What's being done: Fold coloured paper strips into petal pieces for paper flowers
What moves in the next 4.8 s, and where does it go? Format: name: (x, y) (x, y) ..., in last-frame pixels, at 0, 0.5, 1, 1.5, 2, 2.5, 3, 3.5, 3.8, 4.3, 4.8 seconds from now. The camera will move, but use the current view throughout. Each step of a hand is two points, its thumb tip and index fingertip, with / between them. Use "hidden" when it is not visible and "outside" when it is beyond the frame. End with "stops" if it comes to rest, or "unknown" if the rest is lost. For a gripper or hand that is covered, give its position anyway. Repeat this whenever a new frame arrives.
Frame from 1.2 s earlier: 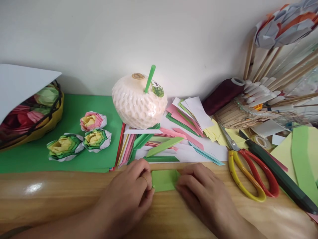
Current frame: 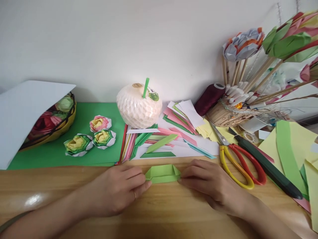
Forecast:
light green paper petal: (162, 174) (161, 185) (161, 184) (166, 172) (166, 171) (167, 170) (166, 168) (166, 166) (166, 167) (167, 166) (167, 169)
left hand: (146, 185)/(151, 187) (151, 184)/(157, 170) (157, 177)/(164, 176) (150, 171)/(158, 168) (155, 181)/(158, 177) (153, 169)/(156, 174) (152, 169)/(154, 177) (153, 167)/(153, 174) (151, 167)/(152, 173) (152, 165)/(161, 164) (154, 189)/(164, 177)
right hand: (193, 181)/(179, 185) (171, 231)/(162, 234) (176, 179)/(166, 176) (184, 170)/(175, 165) (183, 170)/(175, 168) (182, 174)/(177, 168) (181, 170)/(179, 175) (180, 167)/(179, 173) (180, 167)/(180, 174) (180, 167)/(172, 163) (179, 178)/(171, 167)

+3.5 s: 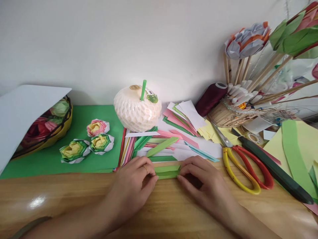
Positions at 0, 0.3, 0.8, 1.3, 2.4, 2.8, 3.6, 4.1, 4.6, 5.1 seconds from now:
light green paper petal: (166, 172) (167, 172) (167, 172) (168, 175) (170, 173) (171, 174) (167, 181) (165, 180) (167, 179) (165, 183)
left hand: (152, 172)/(153, 180) (151, 172)/(152, 179) (152, 171)/(161, 169) (154, 197)/(165, 183) (149, 196)/(163, 184) (148, 193)/(162, 183) (158, 183)/(158, 189) (150, 176)/(151, 183) (150, 174)/(151, 182) (156, 182)/(158, 185)
right hand: (181, 172)/(181, 179) (181, 172)/(182, 180) (181, 172)/(172, 168) (180, 185)/(172, 172) (187, 210)/(175, 170) (196, 182)/(188, 166) (178, 183)/(177, 186) (176, 172)/(182, 177) (184, 169)/(178, 172) (176, 181)/(175, 188)

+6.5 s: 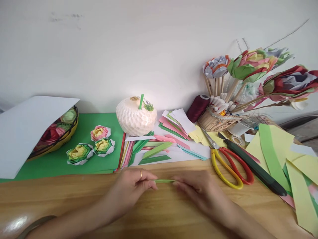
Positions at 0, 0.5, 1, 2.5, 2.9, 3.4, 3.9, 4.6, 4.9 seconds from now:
light green paper petal: (164, 181) (165, 180) (165, 175) (160, 154) stops
stack of white and yellow paper slips: (182, 121) (182, 121) (182, 121) (176, 114) (178, 113) (179, 117) (186, 112) (184, 109) (184, 109)
left hand: (152, 178)/(158, 186) (150, 179)/(151, 190) (147, 175)/(149, 184) (150, 190)/(154, 196) stops
right hand: (175, 180)/(178, 193) (175, 179)/(179, 189) (178, 175)/(182, 183) (176, 121)/(176, 123) (180, 118)/(178, 120) (181, 124)/(179, 109) (196, 122)/(185, 112) (194, 125)/(188, 123) (192, 124)/(189, 123)

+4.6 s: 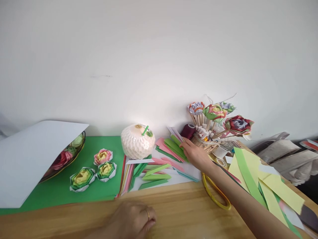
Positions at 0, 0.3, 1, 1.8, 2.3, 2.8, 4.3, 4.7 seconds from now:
light green paper rectangle: (175, 147) (175, 147) (175, 147) (175, 147) (175, 147) hidden (176, 145) (171, 206)
stack of white and yellow paper slips: (176, 135) (176, 134) (174, 136) (181, 141) (183, 141) (181, 144) hidden (184, 152)
pink folded paper strip: hidden hidden hidden hidden hidden (174, 149) (151, 177) (151, 177)
left hand: (149, 217)/(152, 223) (148, 218)/(151, 224) (170, 154)/(171, 151) (177, 138)/(174, 134) (178, 141)/(175, 138) (157, 150)/(163, 149) unknown
right hand: (185, 148)/(180, 146) (183, 148)/(181, 146) (187, 152)/(183, 149) (194, 153)/(189, 154) (194, 155)/(188, 155) (190, 157)/(186, 159) (185, 143)/(183, 147) (188, 220)/(177, 225)

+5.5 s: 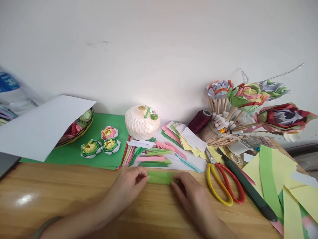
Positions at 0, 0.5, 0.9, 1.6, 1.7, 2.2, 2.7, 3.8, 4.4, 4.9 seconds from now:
left hand: (144, 175)/(145, 182) (145, 173)/(145, 178) (144, 174)/(143, 177) (143, 173)/(144, 178) (143, 171)/(145, 178) (145, 177)/(160, 175) (143, 179)/(159, 174) (141, 181)/(148, 177) (140, 181)/(142, 180) (134, 183)/(142, 180)
right hand: (175, 181)/(173, 183) (174, 174)/(176, 171) (172, 173)/(176, 174) (172, 171)/(178, 179) (173, 171)/(177, 180) (175, 175)/(178, 182) (176, 174)/(178, 183) (186, 189)/(171, 181) (158, 198)/(151, 182) (157, 192)/(153, 184)

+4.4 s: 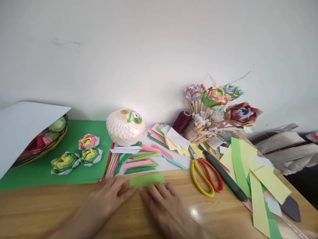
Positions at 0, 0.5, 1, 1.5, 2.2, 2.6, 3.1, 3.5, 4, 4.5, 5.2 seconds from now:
light green paper rectangle: (146, 180) (144, 180) (156, 182) (140, 185) (141, 191) (143, 182) (136, 185) (140, 186) (139, 183) (135, 193) (140, 192)
left hand: (127, 189)/(129, 187) (121, 193)/(129, 188) (111, 192)/(135, 187) (137, 200)/(142, 198) (138, 195)/(130, 210) (130, 175)/(134, 177) (134, 188)/(138, 193) (134, 189)/(140, 175) (133, 180)/(135, 163) (134, 196)/(142, 163) (122, 212)/(128, 209)
right hand: (146, 203)/(139, 188) (146, 197)/(141, 189) (171, 196)/(164, 186) (152, 204)/(153, 208) (147, 184)/(147, 192) (153, 183)/(156, 186) (134, 205)/(138, 192) (151, 183)/(148, 181) (145, 197)/(140, 188) (139, 205)/(132, 200) (148, 198)/(145, 204)

